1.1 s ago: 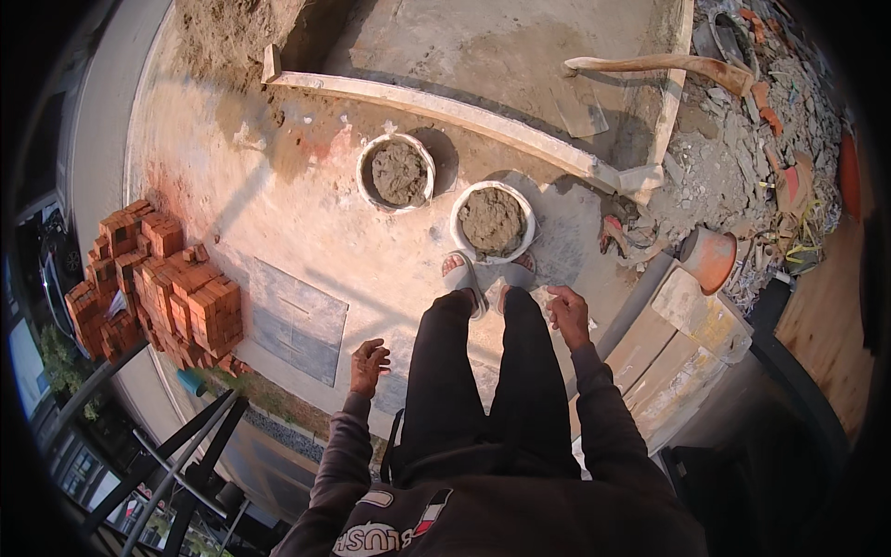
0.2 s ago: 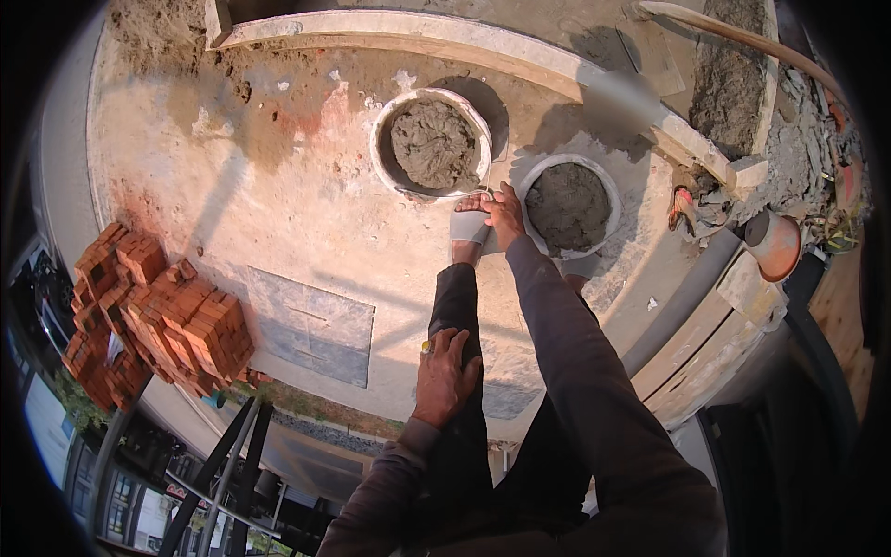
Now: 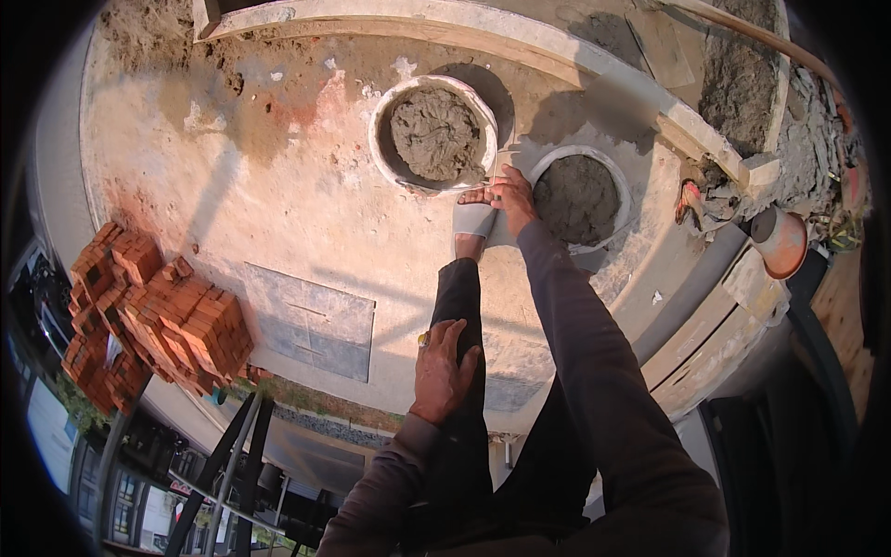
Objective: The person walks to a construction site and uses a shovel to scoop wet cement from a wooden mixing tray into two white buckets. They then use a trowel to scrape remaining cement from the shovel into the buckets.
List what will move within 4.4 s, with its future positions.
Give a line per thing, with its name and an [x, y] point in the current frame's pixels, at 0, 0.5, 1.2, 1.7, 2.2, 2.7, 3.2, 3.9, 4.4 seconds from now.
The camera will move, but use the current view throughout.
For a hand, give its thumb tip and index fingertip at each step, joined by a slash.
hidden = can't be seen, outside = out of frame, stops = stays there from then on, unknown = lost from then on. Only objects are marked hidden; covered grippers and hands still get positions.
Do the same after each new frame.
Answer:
white bucket of wet cement: [433, 134] [428, 133] [433, 131] [435, 130] [433, 134] [424, 137] [356, 214] [297, 274] [544, 220]
white bucket of wet cement: [578, 198] [578, 198] [578, 198] [578, 198] [573, 199] [580, 199] [596, 298] [519, 420] [513, 400]
left hand: [474, 349]/[459, 320] [462, 167]/[455, 169] [451, 167]/[443, 177] [448, 164]/[444, 178] [447, 168]/[443, 178] [428, 151]/[427, 168] [324, 239]/[325, 252] [264, 321]/[255, 329] [589, 273]/[565, 281]
right hand: [493, 185]/[500, 166] [469, 218]/[464, 193] [464, 223]/[458, 204] [621, 246]/[628, 232] [621, 220]/[613, 215] [587, 230]/[576, 228] [605, 337]/[600, 339] [532, 451]/[526, 447] [514, 431]/[510, 433]

